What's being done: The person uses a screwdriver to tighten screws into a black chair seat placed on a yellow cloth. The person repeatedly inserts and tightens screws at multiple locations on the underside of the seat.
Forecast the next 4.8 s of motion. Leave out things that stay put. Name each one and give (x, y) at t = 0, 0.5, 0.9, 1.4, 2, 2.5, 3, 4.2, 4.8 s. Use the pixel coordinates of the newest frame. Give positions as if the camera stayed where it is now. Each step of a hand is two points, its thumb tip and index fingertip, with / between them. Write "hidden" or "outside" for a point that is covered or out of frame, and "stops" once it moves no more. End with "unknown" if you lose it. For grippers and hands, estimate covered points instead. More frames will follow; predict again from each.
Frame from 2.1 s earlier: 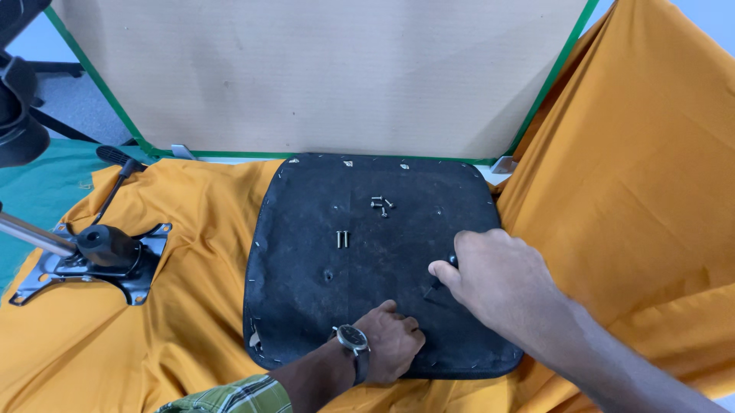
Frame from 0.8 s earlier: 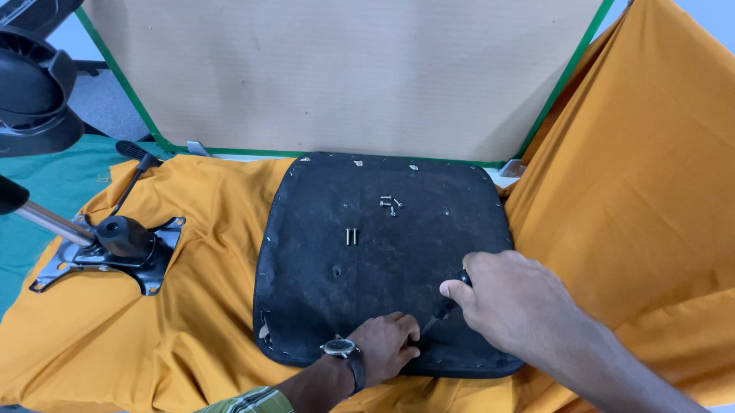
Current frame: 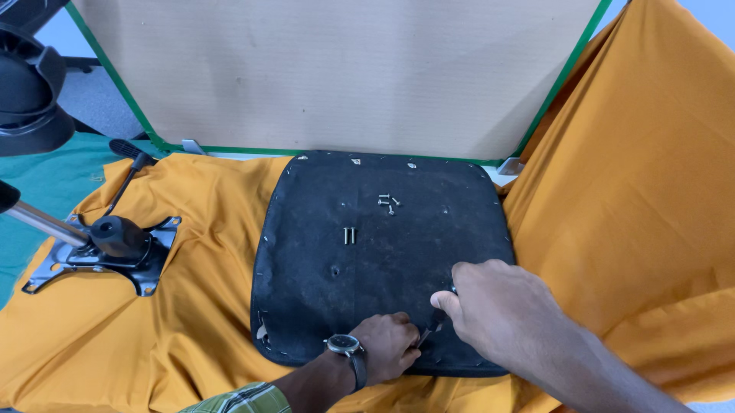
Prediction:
black-handled screwdriver: (436, 318) (435, 322) (436, 318) (432, 336) (423, 335) (434, 316) (436, 330) hidden (423, 331)
right hand: (437, 300)/(474, 308) (430, 307)/(457, 302) (458, 314)/(431, 298) (418, 295)/(453, 314) (413, 315)/(441, 312) (450, 314)/(439, 303) (464, 330)/(426, 324) (394, 318)/(423, 316) (454, 335)/(435, 335)

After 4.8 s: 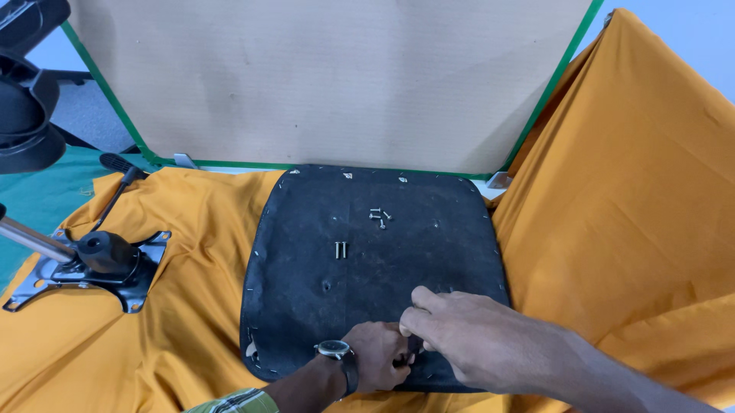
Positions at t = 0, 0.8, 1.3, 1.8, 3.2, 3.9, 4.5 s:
black-handled screwdriver: (415, 343) (429, 340) (413, 349) (406, 335) (434, 325) (413, 334) (422, 338)
left hand: (406, 372)/(402, 365) (411, 366)/(398, 366) (386, 369)/(389, 359) (399, 357)/(404, 339) (441, 344)/(421, 325) (406, 365)/(408, 341) (416, 356)/(427, 338)
right hand: (445, 347)/(427, 347) (416, 302)/(455, 329) (403, 317)/(429, 323) (400, 340)/(415, 334) (427, 297)/(455, 323) (405, 353)/(437, 352) (449, 348)/(432, 354)

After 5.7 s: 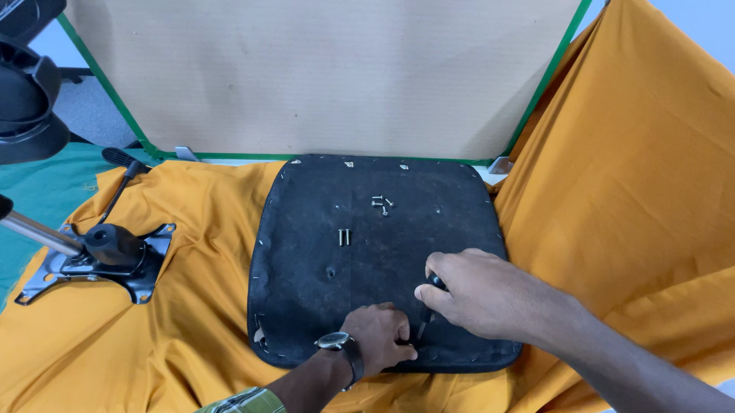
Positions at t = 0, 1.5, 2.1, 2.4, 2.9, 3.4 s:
left hand: (411, 356)/(399, 346) (410, 356)/(403, 352) (407, 353)/(398, 352) (417, 353)/(422, 345) (422, 348)/(410, 348) (406, 350)/(409, 342)
right hand: (420, 291)/(442, 289) (430, 298)/(442, 301) (423, 321)/(433, 312) (434, 327)/(418, 316) (418, 298)/(451, 309) (426, 297)/(451, 298)

